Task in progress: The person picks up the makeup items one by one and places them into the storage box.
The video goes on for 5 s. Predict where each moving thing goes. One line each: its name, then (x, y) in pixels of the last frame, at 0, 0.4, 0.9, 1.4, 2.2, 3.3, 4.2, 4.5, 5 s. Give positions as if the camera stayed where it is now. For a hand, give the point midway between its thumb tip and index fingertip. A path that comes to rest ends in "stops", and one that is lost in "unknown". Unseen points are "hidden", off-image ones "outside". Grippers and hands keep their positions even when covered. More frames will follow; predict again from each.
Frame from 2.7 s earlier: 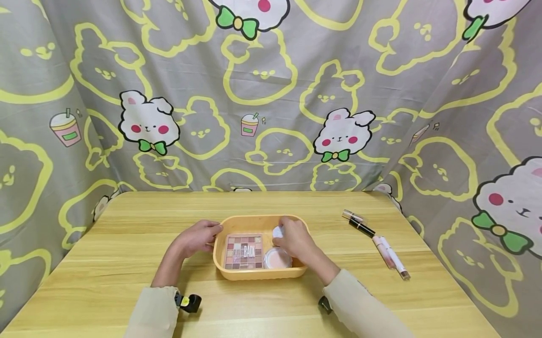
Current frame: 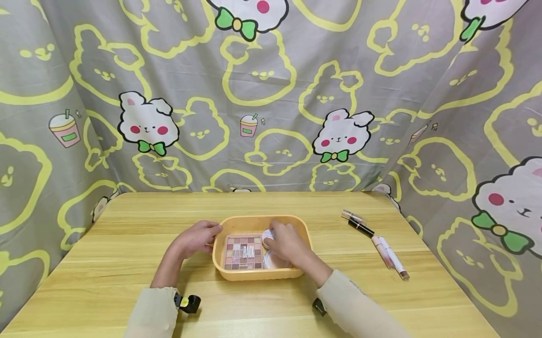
right hand: (267, 238) (267, 238) (267, 238) (267, 238) (267, 238) (276, 226) (300, 210) (308, 209) (322, 207)

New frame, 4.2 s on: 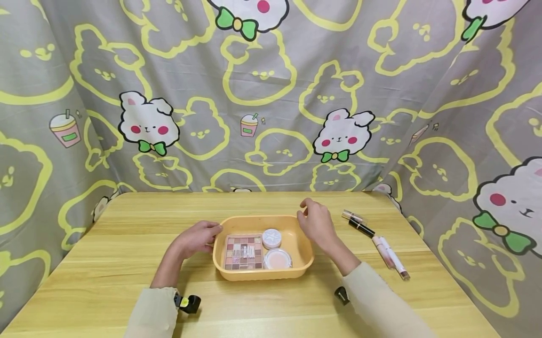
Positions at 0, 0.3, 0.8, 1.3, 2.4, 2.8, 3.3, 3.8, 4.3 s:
right hand: (301, 210) (309, 209) (323, 207) (340, 206) (365, 223) (367, 228) stops

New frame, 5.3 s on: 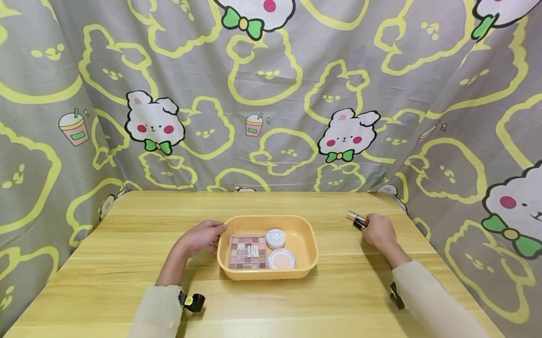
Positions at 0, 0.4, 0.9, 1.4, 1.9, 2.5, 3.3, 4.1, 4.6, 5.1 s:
black lipstick with gold band: (360, 226) (360, 226) (357, 224) (354, 221) (350, 221) (349, 222) (347, 224) (331, 222) (323, 220) (314, 222)
right hand: (370, 231) (370, 232) (366, 230) (357, 227) (352, 226) (350, 222) (348, 219) (330, 214) (321, 212) (312, 214)

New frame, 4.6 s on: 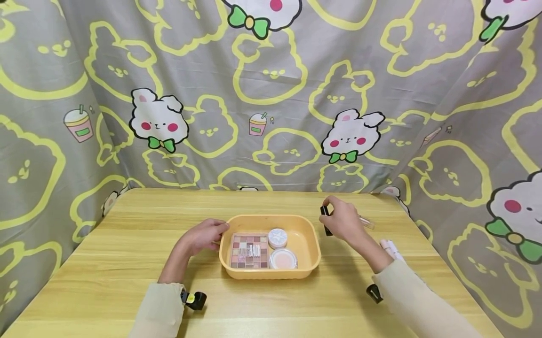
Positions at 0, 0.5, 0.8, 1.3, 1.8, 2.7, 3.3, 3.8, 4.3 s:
black lipstick with gold band: (326, 221) (317, 222) (312, 226) (304, 235) (300, 245) (299, 253) (299, 254) (299, 255) (301, 261)
right hand: (324, 212) (315, 214) (308, 219) (298, 228) (296, 238) (295, 247) (296, 249) (296, 250) (301, 252)

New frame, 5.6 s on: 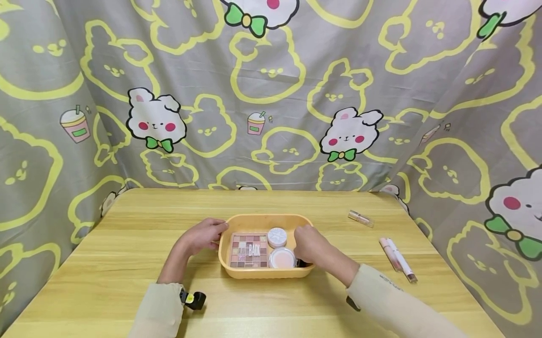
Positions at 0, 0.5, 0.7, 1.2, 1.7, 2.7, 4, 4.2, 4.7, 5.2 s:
right hand: (302, 250) (298, 246) (298, 242) (294, 229) (305, 217) (338, 212) (355, 213) (356, 213) (357, 219) (357, 221)

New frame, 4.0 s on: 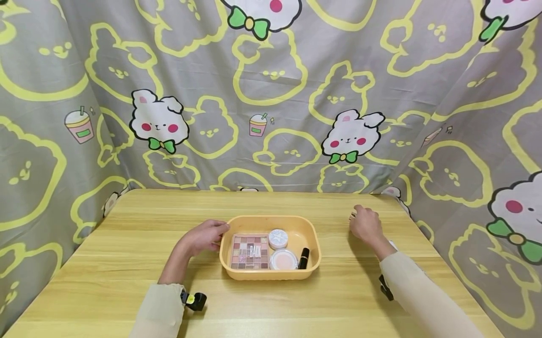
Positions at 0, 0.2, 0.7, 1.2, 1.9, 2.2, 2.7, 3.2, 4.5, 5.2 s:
clear and gold lipstick tube: (352, 216) (352, 216) (354, 217) (355, 218) (354, 219) (354, 219) (356, 221) (355, 220) (324, 208) (303, 212)
right hand: (357, 215) (357, 215) (358, 221) (358, 223) (360, 224) (363, 225) (361, 228) (361, 229) (329, 216) (308, 218)

